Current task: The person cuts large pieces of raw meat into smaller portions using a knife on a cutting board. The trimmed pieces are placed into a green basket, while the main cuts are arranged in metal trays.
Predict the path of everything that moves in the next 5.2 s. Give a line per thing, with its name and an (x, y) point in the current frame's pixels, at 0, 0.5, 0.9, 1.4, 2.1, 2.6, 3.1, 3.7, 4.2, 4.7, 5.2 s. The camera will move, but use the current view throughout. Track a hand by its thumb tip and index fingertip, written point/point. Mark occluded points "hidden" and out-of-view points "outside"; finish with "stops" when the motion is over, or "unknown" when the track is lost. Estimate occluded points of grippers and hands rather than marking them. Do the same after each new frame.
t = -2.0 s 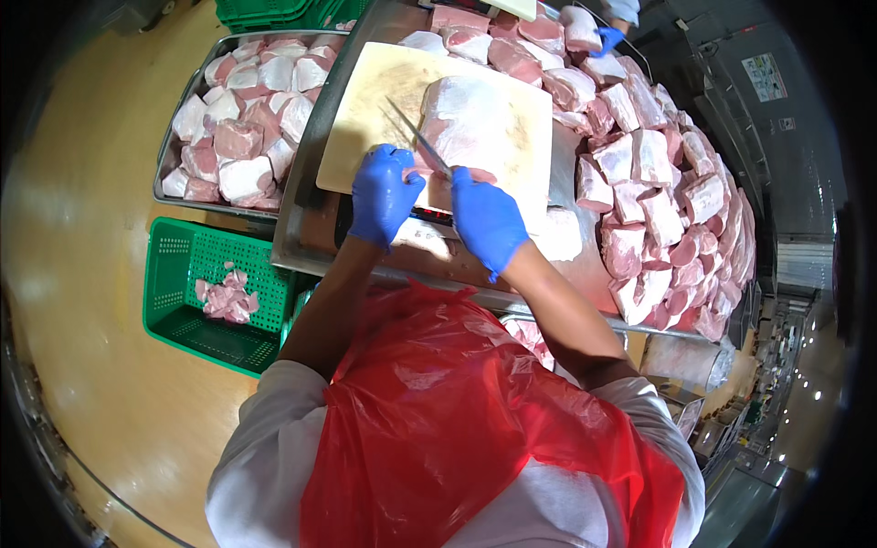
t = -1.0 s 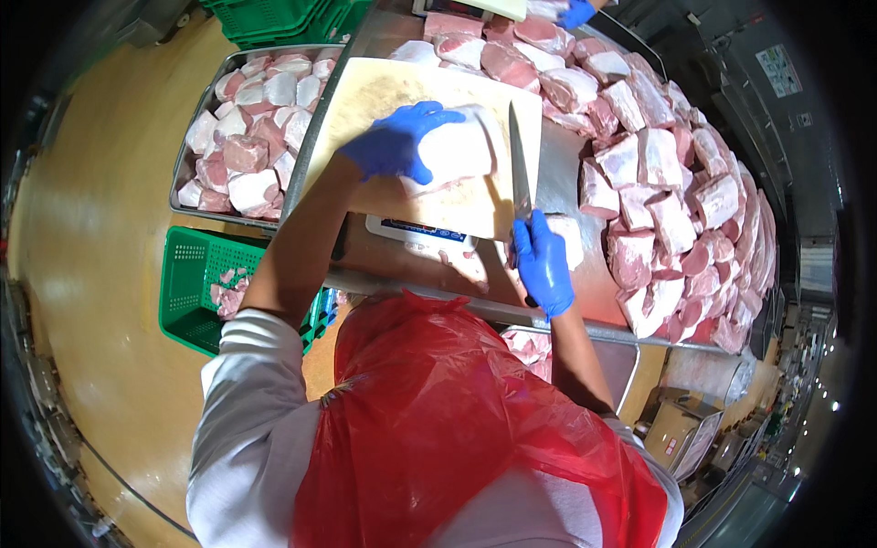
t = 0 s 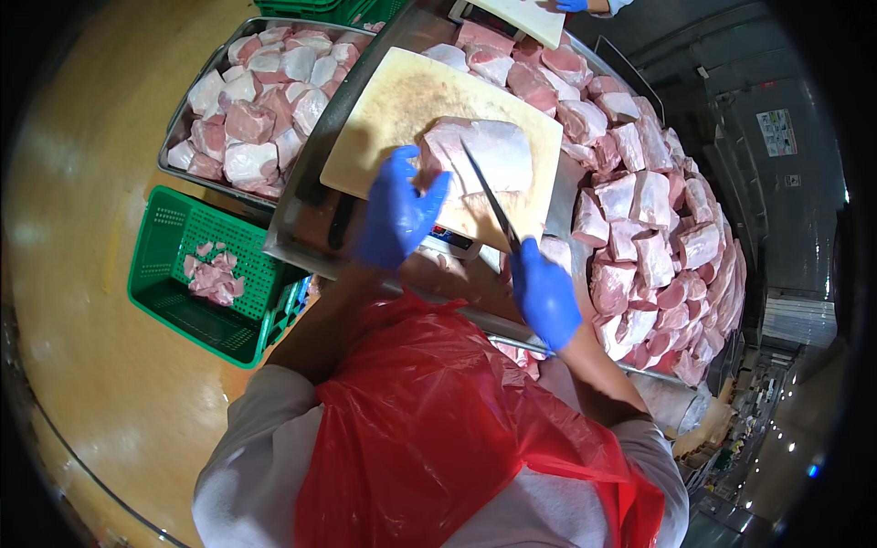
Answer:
long knife with black handle: (506, 226) (488, 239) (460, 161) (476, 255) (449, 173) (478, 201) (442, 154) (573, 198) (489, 220) (458, 174) (488, 205)
left hand: (439, 176)/(421, 161) (408, 188)/(391, 168) (245, 239)/(237, 224) (372, 167)/(373, 150) (335, 180)/(334, 170) (400, 175)/(391, 147) (425, 159)/(416, 155) (286, 196)/(278, 169) (411, 89)/(426, 68) (446, 198)/(448, 186) (431, 203)/(430, 197)
right hand: (516, 263)/(522, 254) (512, 278)/(513, 262) (460, 189)/(469, 187) (481, 296)/(493, 288) (450, 210)/(461, 203) (473, 242)/(490, 233) (442, 195)/(452, 184) (562, 201)/(555, 209) (486, 235)/(478, 229) (470, 199)/(476, 194) (510, 230)/(508, 219)

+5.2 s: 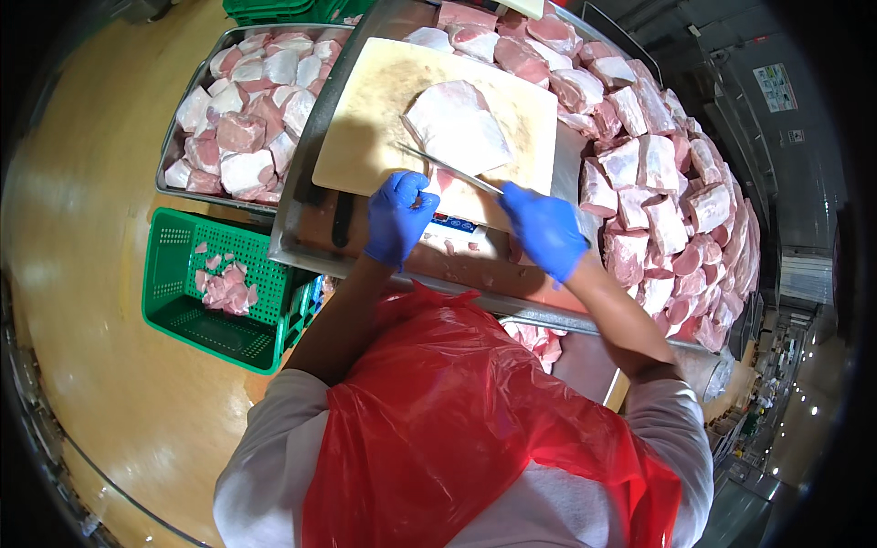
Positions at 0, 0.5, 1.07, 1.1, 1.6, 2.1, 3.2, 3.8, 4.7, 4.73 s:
long knife with black handle: (486, 186) (557, 190) (469, 173) (470, 175) (411, 136) (500, 208) (470, 145) (457, 181) (433, 203) (444, 223)
pork loin chunk with white fat cap: (456, 127) (456, 127) (437, 134) stops
small pink meat trimming: (438, 181) (284, 240) hidden hidden hidden hidden hidden hidden hidden hidden
left hand: (428, 191)/(425, 185) (276, 257)/(267, 246) (417, 98)/(418, 75) (410, 89)/(415, 70) (403, 164)/(398, 167) (384, 166)/(373, 153) (443, 213)/(440, 190) (416, 223)/(413, 217) (335, 166)/(337, 149) (342, 162)/(343, 144)
right hand: (512, 209)/(508, 198) (571, 213)/(580, 214) (472, 184)/(460, 190) (466, 191)/(454, 198) (417, 160)/(429, 158) (519, 241)/(520, 228) (476, 172)/(483, 165) (471, 187)/(469, 182) (440, 237)/(450, 231) (454, 252)/(464, 246)

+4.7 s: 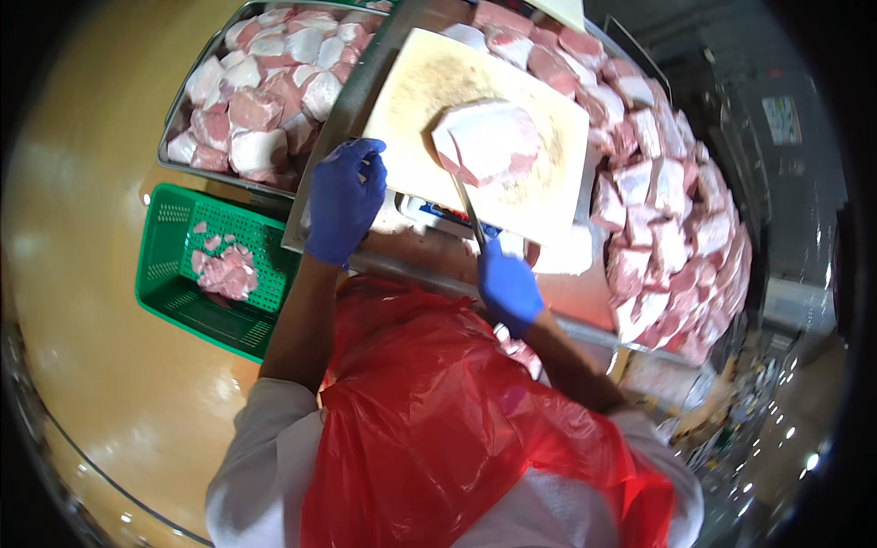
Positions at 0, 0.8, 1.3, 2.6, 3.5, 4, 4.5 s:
long knife with black handle: (476, 227) (476, 214) (593, 198) (469, 167) (463, 181) (517, 218) (533, 251)
narrow pink meat strip: hidden hidden hidden hidden hidden (437, 175) (267, 223)
left hand: (389, 156)/(392, 137) (403, 145)/(392, 142) (300, 145)/(291, 121) (428, 188)/(425, 177) (442, 189)/(429, 183) (443, 184)/(430, 175) (272, 231)/(269, 227)
right hand: (484, 257)/(493, 252) (489, 251)/(499, 242) (580, 213)/(578, 218) (474, 195)/(481, 190) (485, 215)/(487, 202) (525, 257)/(531, 242) (547, 278)/(550, 266)

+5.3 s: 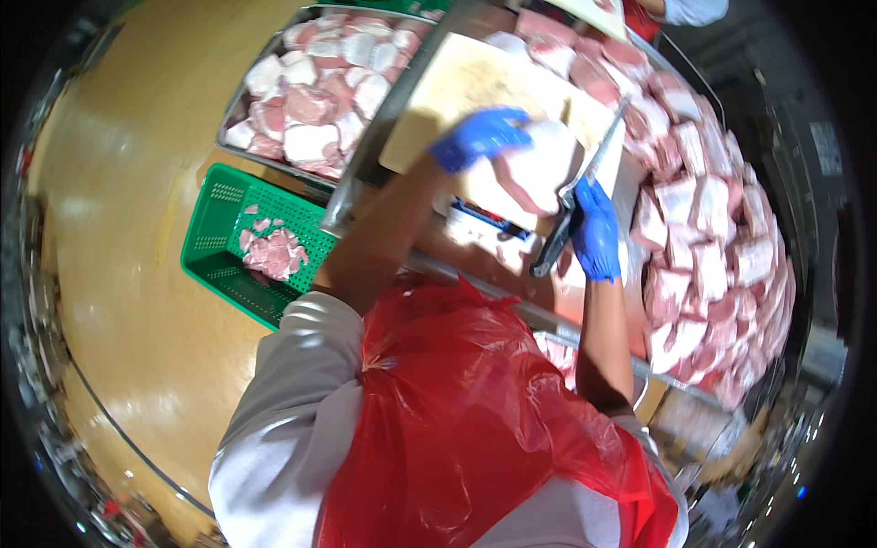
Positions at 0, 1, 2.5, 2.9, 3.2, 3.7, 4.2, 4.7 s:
long knife with black handle: (585, 178) (676, 308) (607, 222) (605, 236) (517, 176) (584, 221) (549, 212) (516, 191)
tapered pork chunk with white fat cap: hidden (608, 249) (504, 151) (504, 139) stops
left hand: (514, 151)/(523, 125) (609, 304)/(619, 260) (522, 101)/(521, 74) (509, 197)/(512, 178) (494, 204)/(494, 197) (503, 206)/(500, 198) (503, 212)/(494, 204) (483, 216)/(477, 211)
right hand: (583, 181)/(571, 185) (669, 308)/(658, 300) (601, 228)/(585, 226) (596, 247)/(587, 249) (525, 200)/(531, 195) (594, 239)/(601, 232) (570, 233)/(569, 221) (538, 218)/(541, 209)

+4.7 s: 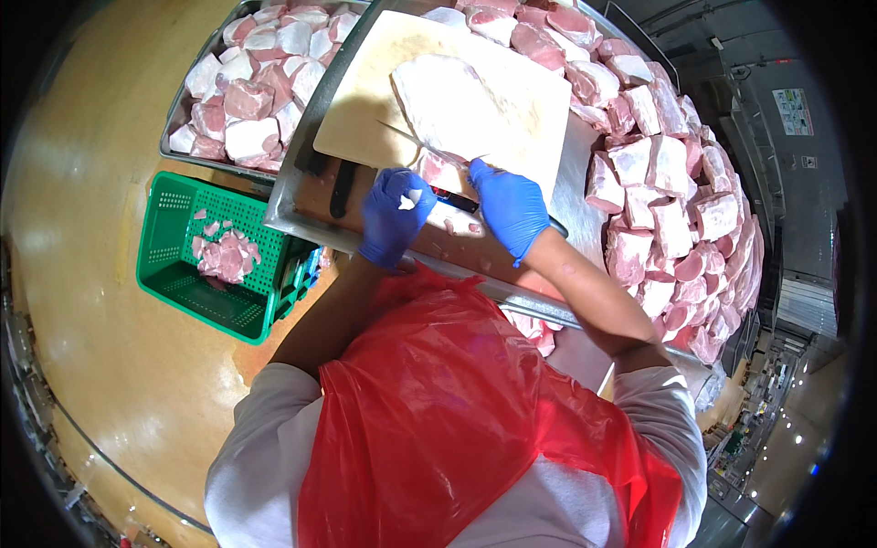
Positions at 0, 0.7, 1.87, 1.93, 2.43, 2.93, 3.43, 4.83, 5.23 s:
long knife with black handle: (459, 163) (502, 113) (518, 188) (509, 180) (514, 223) (430, 124) (488, 204) (562, 160) (528, 121)
tapered pork chunk with white fat cap: (445, 108) (448, 105) (458, 114) (458, 114) (458, 114) (458, 114) (458, 114) (458, 114) (471, 111)
small pink meat trimming: hidden hidden (413, 159) (419, 158) (317, 179) hidden hidden hidden hidden
left hand: (426, 191)/(418, 187) (439, 126)/(418, 89) (421, 164)/(403, 146) (425, 168)/(409, 149) (320, 185)/(303, 176) (291, 153)/(286, 146) (430, 113)/(423, 87) (220, 212)/(198, 196) (426, 124)/(430, 73)
right hand: (484, 189)/(487, 179) (501, 116)/(496, 125) (541, 229)/(540, 215) (523, 215)/(521, 195) (528, 247)/(531, 232) (430, 153)/(446, 150) (494, 242)/(506, 233) (548, 175)/(544, 184) (520, 124)/(510, 125)

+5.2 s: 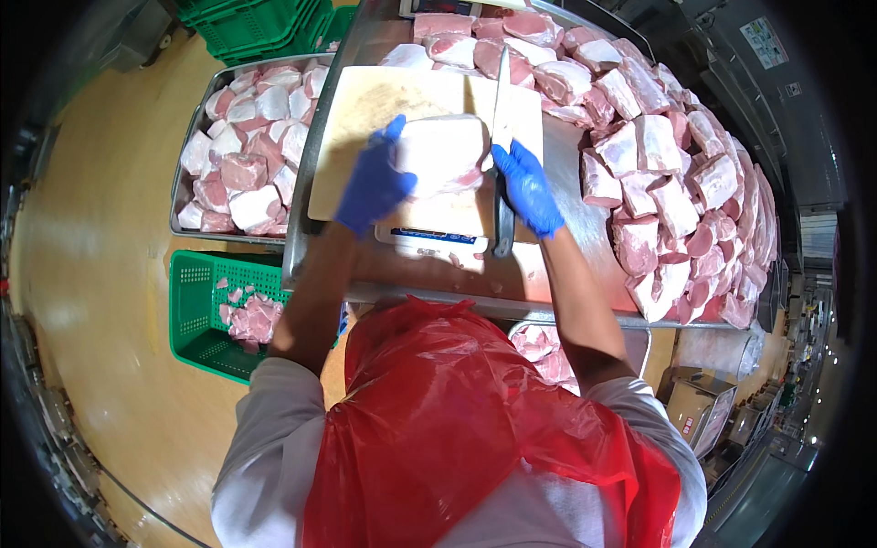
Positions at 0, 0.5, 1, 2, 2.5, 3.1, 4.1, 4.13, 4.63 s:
long knife with black handle: (502, 145) (474, 201) (488, 214) (482, 135) (453, 172) (522, 214) (505, 218) (494, 212) (446, 208)
tapered pork chunk with white fat cap: (441, 155) (407, 154) stops
left hand: (407, 172)/(400, 121) (401, 200)/(389, 187) (390, 211)/(385, 212) (350, 199)/(338, 173) (402, 172)/(387, 158) (359, 209)/(346, 205) (271, 274)/(263, 273) (260, 283)/(253, 281) (294, 220)/(291, 209)
right hand: (494, 151)/(486, 153) (485, 226)/(490, 223) (516, 227)/(516, 221) (477, 136)/(466, 148) (453, 193)/(463, 196) (541, 225)/(546, 217) (520, 244)/(518, 233) (506, 239)/(507, 231) (461, 239)/(465, 222)

